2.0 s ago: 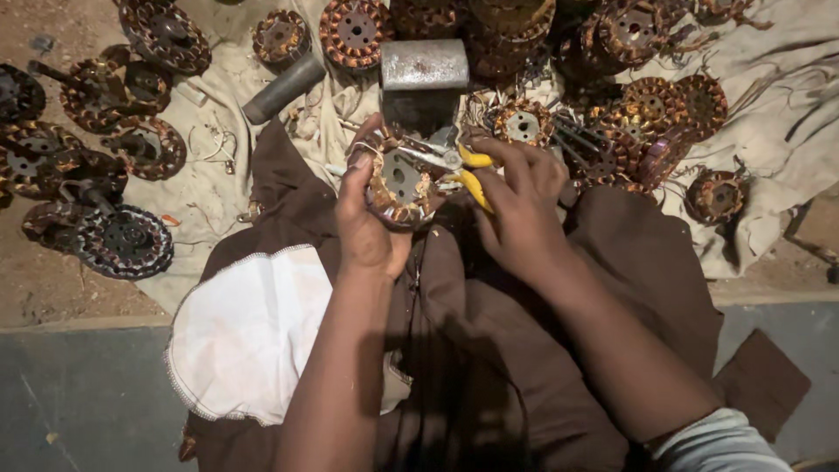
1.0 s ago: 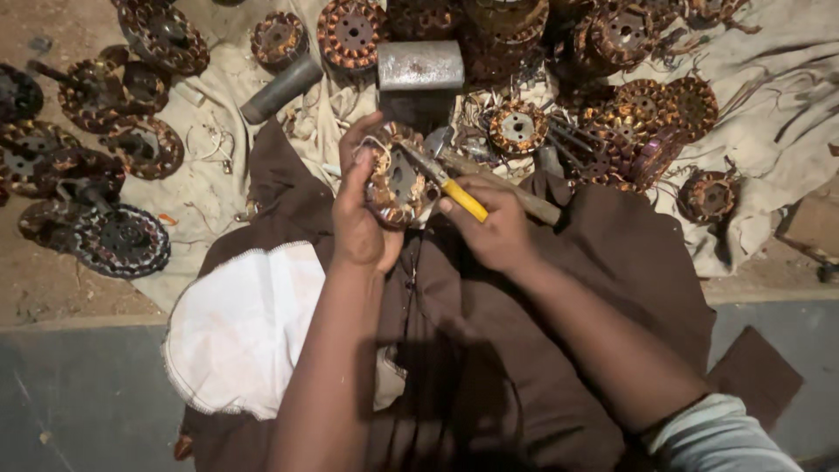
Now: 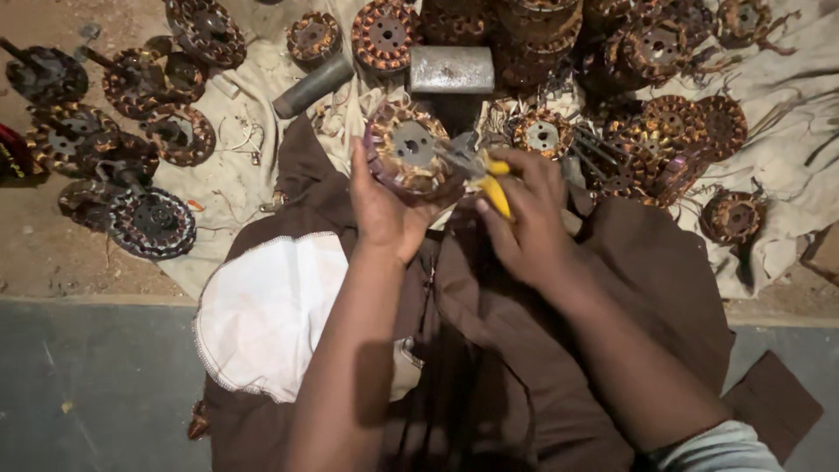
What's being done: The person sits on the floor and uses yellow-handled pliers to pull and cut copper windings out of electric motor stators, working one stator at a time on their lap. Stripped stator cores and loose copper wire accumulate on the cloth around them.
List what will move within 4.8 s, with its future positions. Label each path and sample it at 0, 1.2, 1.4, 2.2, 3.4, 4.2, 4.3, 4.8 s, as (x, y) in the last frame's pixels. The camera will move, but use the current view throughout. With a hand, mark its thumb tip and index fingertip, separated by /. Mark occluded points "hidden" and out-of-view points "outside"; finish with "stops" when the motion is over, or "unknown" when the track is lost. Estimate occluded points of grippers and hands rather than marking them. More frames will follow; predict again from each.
copper-wound motor stator with purple rim: (409, 149) (434, 164) (436, 166) (426, 166) (401, 146) (465, 185) (471, 193) (477, 192)
yellow-handled pliers: (478, 170) (488, 159) (481, 168) (481, 153) (491, 156) hidden hidden hidden
left hand: (348, 136)/(417, 117) (394, 139)/(416, 112) (397, 138)/(425, 109) (382, 142)/(428, 127) (421, 157)/(386, 100) (481, 205)/(467, 147) (494, 215)/(479, 157) (502, 222)/(483, 155)
right hand: (482, 205)/(487, 181) (488, 184)/(501, 158) (479, 190)/(491, 176) (490, 193)/(495, 155) (492, 184)/(494, 183) (506, 185)/(517, 146) (500, 194)/(505, 166) (499, 191)/(513, 168)

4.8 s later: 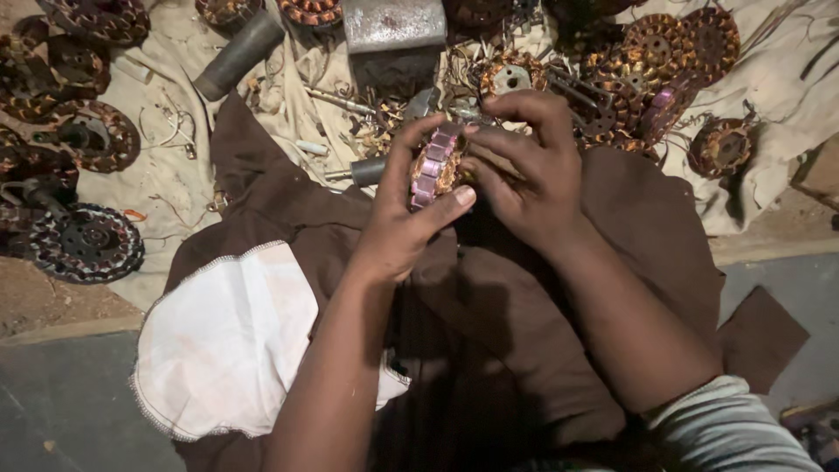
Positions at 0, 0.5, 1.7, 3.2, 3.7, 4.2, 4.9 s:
copper-wound motor stator with purple rim: (438, 167) (431, 167) (407, 154) (445, 184) (441, 171) (442, 167) (448, 180)
left hand: (470, 198)/(441, 119) (475, 197)/(431, 115) (441, 189)/(420, 111) (405, 143)/(439, 134) (447, 161)/(431, 132) (421, 154)/(406, 119) (416, 144)/(408, 150)
right hand: (464, 162)/(475, 134) (475, 156)/(483, 149) (479, 165)/(476, 149) (460, 164)/(462, 117) (465, 154)/(473, 126) (449, 160)/(442, 135) (460, 153)/(448, 149)

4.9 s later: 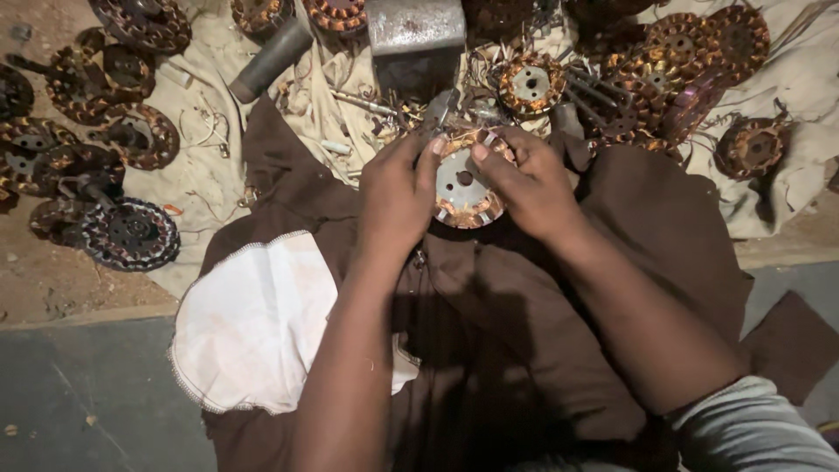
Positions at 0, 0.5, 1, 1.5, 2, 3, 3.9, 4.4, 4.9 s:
copper-wound motor stator with purple rim: (467, 178) (466, 176) (463, 169) (473, 172) (466, 167) (462, 161) (471, 130) (475, 136) (464, 150)
left hand: (436, 142)/(428, 149) (432, 140)/(429, 149) (434, 132)/(443, 141) (444, 133)/(442, 132) (431, 134)/(435, 136) (433, 122)/(443, 133) (444, 126)/(444, 126) (474, 152)/(465, 125) (469, 164)/(461, 127)
right hand: (479, 151)/(467, 148) (480, 156)/(475, 149) (473, 169)/(481, 146) (496, 138)/(483, 140) (486, 138)/(473, 131) (484, 146)/(479, 125) (487, 135)/(495, 91) (492, 129)/(512, 81) (486, 134)/(494, 118)

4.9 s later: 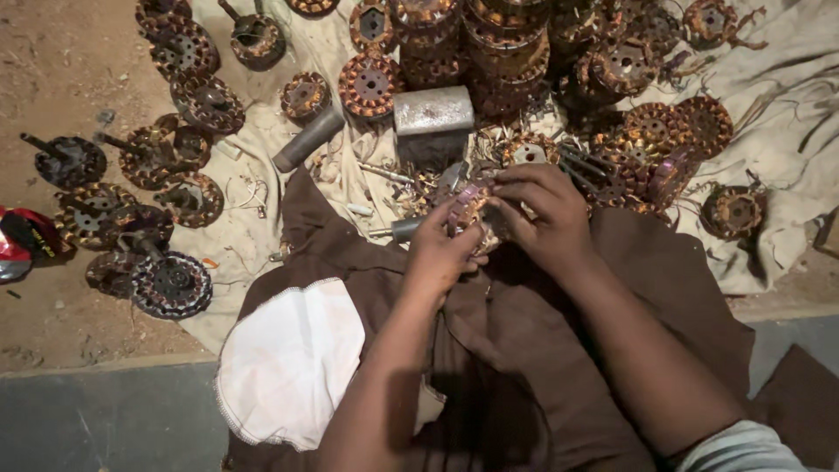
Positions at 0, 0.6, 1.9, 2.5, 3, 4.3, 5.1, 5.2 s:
copper-wound motor stator with purple rim: (475, 216) (470, 199) (453, 203) (431, 196) (382, 199) (401, 205) (407, 211) (403, 212)
yellow-handled pliers: hidden hidden (488, 228) (488, 228) (473, 224) (470, 196) (465, 201) (461, 205)
left hand: (479, 229)/(470, 197) (455, 229)/(464, 195) (484, 238)/(423, 159) (470, 215)/(410, 174) (335, 209)/(348, 185) (369, 213)/(380, 177) (383, 201)/(375, 162) (380, 203)/(375, 161)
right hand: (494, 203)/(500, 190) (513, 184)/(481, 210) (510, 201)/(512, 194) (552, 182)/(549, 179) (478, 241)/(483, 218) (477, 230)/(481, 198) (473, 224)/(478, 206) (462, 226)/(466, 208)

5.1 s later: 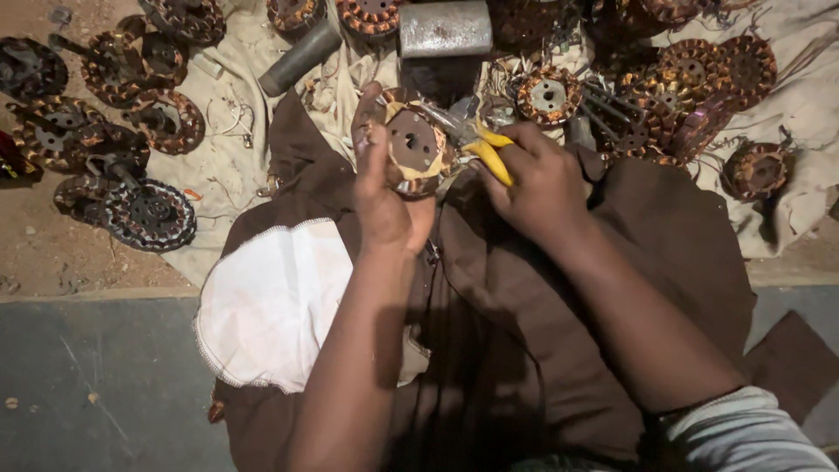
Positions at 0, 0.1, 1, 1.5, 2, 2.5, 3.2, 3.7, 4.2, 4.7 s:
copper-wound motor stator with purple rim: (409, 147) (404, 147) (405, 141) (410, 145) (400, 141) (401, 141) (400, 135) (393, 133) (399, 136) (413, 140)
left hand: (382, 132)/(375, 86) (379, 135)/(375, 85) (390, 143)/(369, 86) (396, 141)/(381, 85) (375, 136)/(362, 89) (390, 131)/(358, 90) (373, 142)/(378, 101) (371, 137)/(380, 106) (395, 132)/(374, 95) (427, 144)/(381, 92)
right hand: (482, 167)/(489, 146) (470, 167)/(475, 147) (486, 166)/(489, 130) (470, 169)/(476, 155) (477, 172)/(475, 139) (499, 179)/(488, 138) (474, 163)/(471, 180) (483, 174)/(485, 134) (473, 172)/(486, 140) (481, 160)/(488, 128)

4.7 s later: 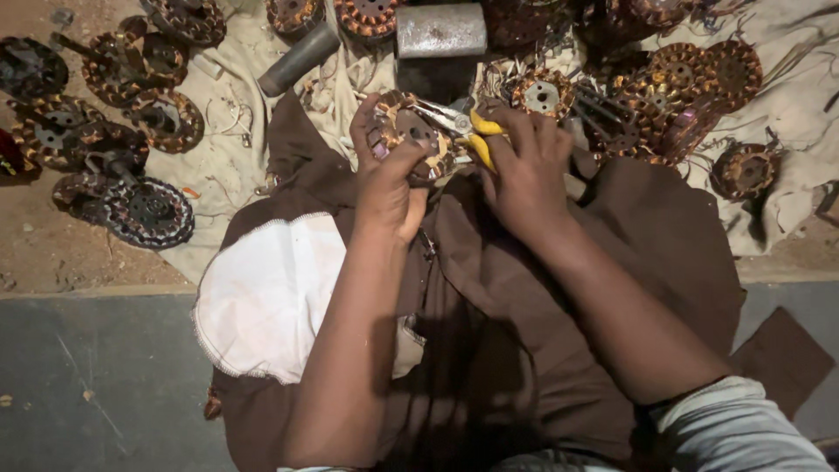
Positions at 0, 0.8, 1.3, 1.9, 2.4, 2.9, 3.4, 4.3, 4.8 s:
copper-wound motor stator with purple rim: (409, 140) (435, 152) (409, 144) (405, 144) (410, 141) stops
yellow-handled pliers: (471, 128) (498, 109) (478, 130) (463, 145) (499, 120) (478, 129) (466, 129) (487, 130) (482, 147)
left hand: (423, 144)/(378, 93) (396, 135)/(413, 94) (389, 128)/(371, 94) (393, 131)/(368, 101) (384, 135)/(391, 89) (401, 140)/(387, 88) (405, 133)/(383, 94) (404, 134)/(385, 89) (410, 142)/(389, 90)
right hand: (476, 160)/(482, 128) (490, 139)/(491, 133) (488, 176)/(483, 136) (461, 181)/(474, 152) (490, 144)/(477, 150) (487, 169)/(486, 131) (492, 165)/(483, 134) (497, 168)/(498, 132) (467, 189)/(495, 152)

